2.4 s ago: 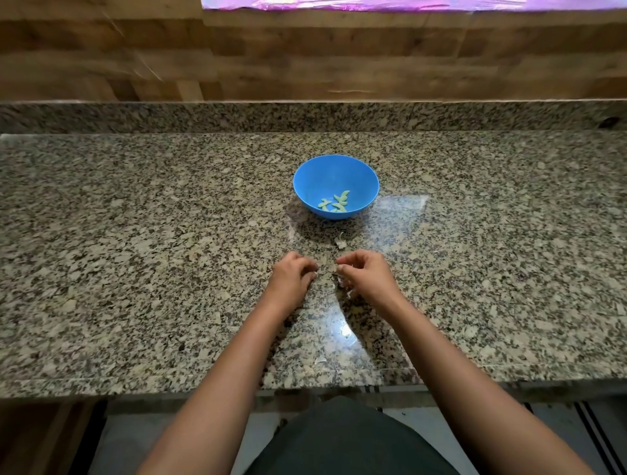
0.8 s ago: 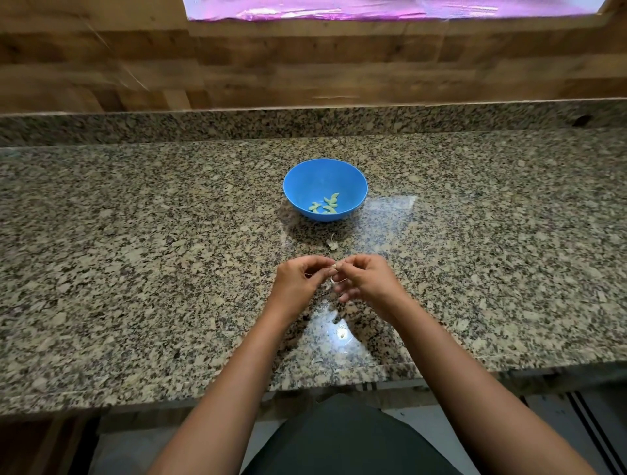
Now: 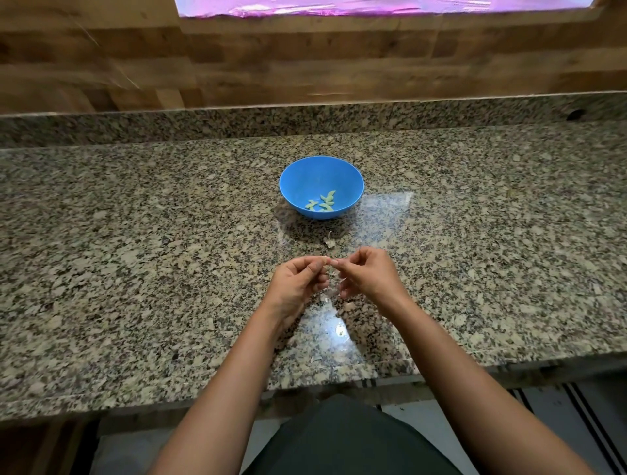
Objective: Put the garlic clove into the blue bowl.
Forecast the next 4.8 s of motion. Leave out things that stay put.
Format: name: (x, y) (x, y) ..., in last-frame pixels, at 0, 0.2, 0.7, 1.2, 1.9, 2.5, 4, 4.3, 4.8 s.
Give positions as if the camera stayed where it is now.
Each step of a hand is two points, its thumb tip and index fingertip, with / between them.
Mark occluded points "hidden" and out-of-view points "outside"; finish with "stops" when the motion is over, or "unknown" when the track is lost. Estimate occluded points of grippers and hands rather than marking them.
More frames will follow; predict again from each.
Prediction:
small garlic clove: (328, 261) (329, 263) (331, 254) (331, 254) (337, 255) (336, 250) (343, 250) (342, 253) (332, 257)
left hand: (321, 265)/(329, 262) (325, 264)/(330, 263) (330, 255)/(333, 257) (330, 255)/(333, 258) (334, 258)/(336, 253) (335, 252)/(337, 252) (342, 251)/(342, 250) (341, 259)/(344, 254) (330, 259)/(334, 252)
right hand: (334, 263)/(342, 269) (329, 263)/(327, 260) (332, 258)/(330, 253) (335, 256)/(333, 250) (339, 256)/(351, 245) (339, 250)/(361, 237) (340, 249)/(359, 237) (346, 253)/(340, 248) (350, 261)/(348, 257)

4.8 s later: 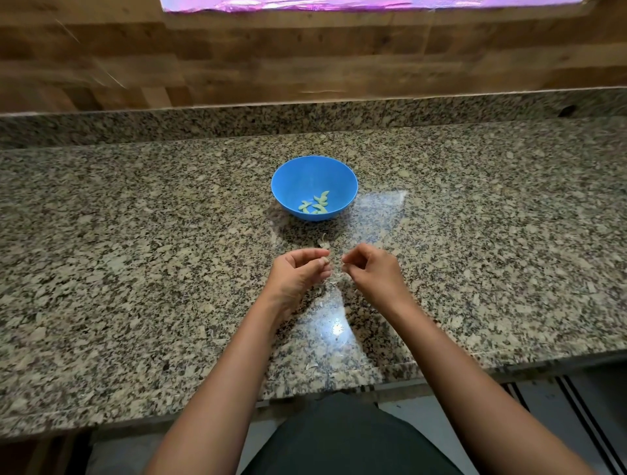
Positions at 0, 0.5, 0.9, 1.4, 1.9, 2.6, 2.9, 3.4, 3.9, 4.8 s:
left hand: (325, 263)/(328, 255) (340, 256)/(342, 246) (322, 234)/(330, 230) (316, 246)/(314, 230) (322, 264)/(309, 238) (306, 253)/(298, 236) (287, 261)/(285, 243) (278, 267)/(280, 249) (317, 255)/(310, 240) (319, 261)/(305, 251)
right hand: (345, 264)/(342, 260) (345, 253)/(341, 247) (358, 224)/(357, 221) (354, 231)/(361, 225) (333, 301)/(381, 256) (301, 283)/(361, 249) (289, 364)/(334, 275) (291, 333)/(333, 267) (347, 303)/(403, 261) (359, 298)/(364, 241)

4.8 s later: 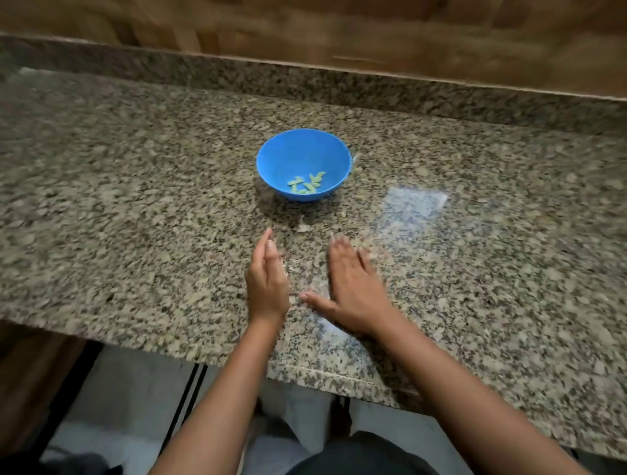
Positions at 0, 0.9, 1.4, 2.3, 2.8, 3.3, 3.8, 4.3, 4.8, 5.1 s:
papery white garlic skins: (304, 227) hidden hidden (271, 269) (251, 269) (256, 270) (252, 274) (248, 278) (241, 275) (245, 280)
left hand: (270, 242)/(269, 229) (203, 265)/(222, 247) (197, 274)/(219, 254) (220, 272)/(249, 248) (203, 270)/(237, 247) (209, 274)/(238, 251) (222, 277)/(258, 254) (204, 276)/(234, 251) (198, 265)/(228, 243) (201, 270)/(232, 247)
right hand: (301, 292)/(334, 235) (245, 272)/(268, 204) (279, 286)/(255, 262) (280, 280)/(295, 233) (256, 255)/(261, 224) (288, 293)/(276, 284) (250, 293)/(241, 289) (278, 303)/(283, 262) (250, 265)/(254, 231) (284, 298)/(267, 280)

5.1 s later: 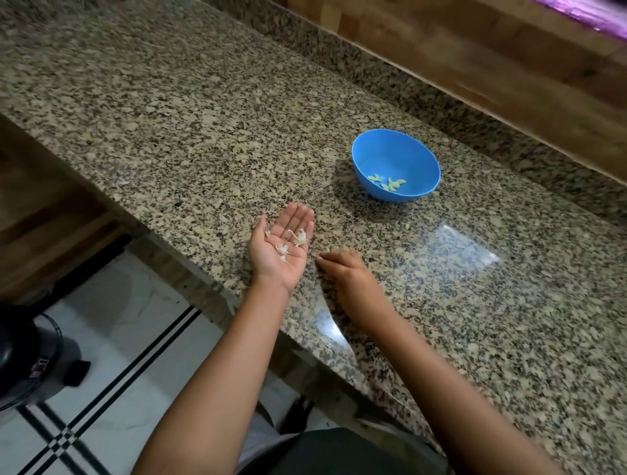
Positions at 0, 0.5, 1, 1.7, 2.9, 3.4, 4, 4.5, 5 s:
papery white garlic skins: (291, 244) (299, 254) (298, 251) (293, 241) (298, 248) (304, 256) (302, 262) stops
left hand: (267, 215)/(302, 207) (269, 228)/(305, 219) (277, 228)/(304, 217) (274, 214)/(301, 204) (280, 225)/(305, 211) (287, 230)/(313, 218) (284, 233)/(311, 223) stops
right hand: (326, 273)/(316, 251) (333, 262)/(325, 256) (327, 249)/(331, 234) (330, 287)/(326, 262) (314, 256)/(332, 224) (344, 291)/(338, 278) (341, 311)/(372, 267) (330, 324)/(317, 291) (344, 308)/(333, 274)

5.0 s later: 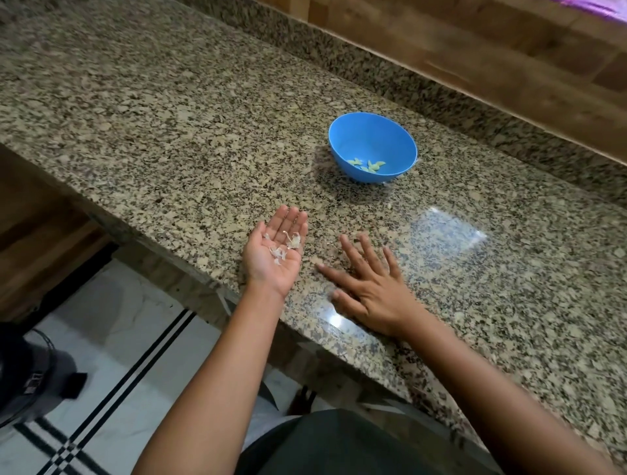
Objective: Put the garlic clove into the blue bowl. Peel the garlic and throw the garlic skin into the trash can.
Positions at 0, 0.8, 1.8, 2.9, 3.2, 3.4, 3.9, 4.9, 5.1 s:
papery white garlic skins: (286, 248) (294, 241) (287, 240) (306, 242) (308, 233) (298, 230) (291, 232) (282, 241) (237, 239)
left hand: (265, 220)/(291, 207) (275, 215)/(301, 203) (268, 215)/(293, 202) (288, 214)/(314, 205) (290, 208)/(315, 198) (277, 208)/(304, 197) (271, 209)/(296, 199) (271, 209)/(292, 206) (224, 209)/(238, 216)
right hand: (331, 288)/(319, 257) (325, 262)/(334, 225) (325, 251)/(322, 223) (315, 223)/(312, 205) (323, 215)/(318, 199) (336, 228)/(330, 211) (334, 243)/(325, 216) (284, 221)/(285, 210) (239, 211)/(229, 207)

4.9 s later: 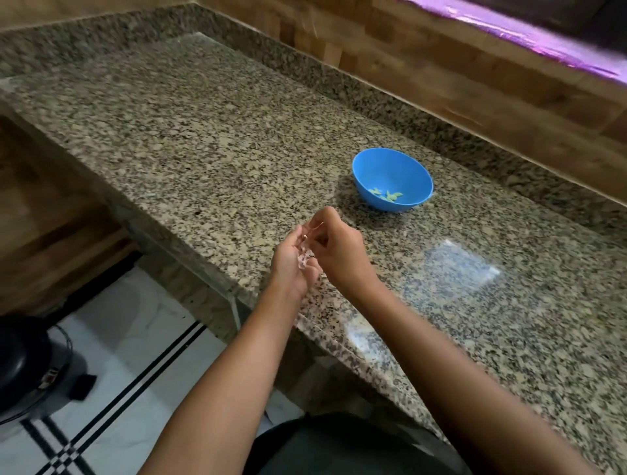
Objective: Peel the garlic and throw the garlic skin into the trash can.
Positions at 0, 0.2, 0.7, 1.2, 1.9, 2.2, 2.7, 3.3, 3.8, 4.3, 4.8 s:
papery white garlic skins: (305, 258) (266, 251) outside outside hidden hidden hidden hidden hidden hidden hidden
left hand: (297, 228)/(317, 226) (257, 224)/(269, 230) outside outside outside outside outside (253, 178)/(258, 180) (363, 209)/(366, 209) (359, 203)/(363, 206) (357, 204)/(360, 210)
right hand: (310, 238)/(312, 229) (272, 225)/(264, 221) outside outside outside outside outside (296, 189)/(291, 187) (407, 234)/(406, 234) (407, 234)/(403, 234) (414, 228)/(410, 229)

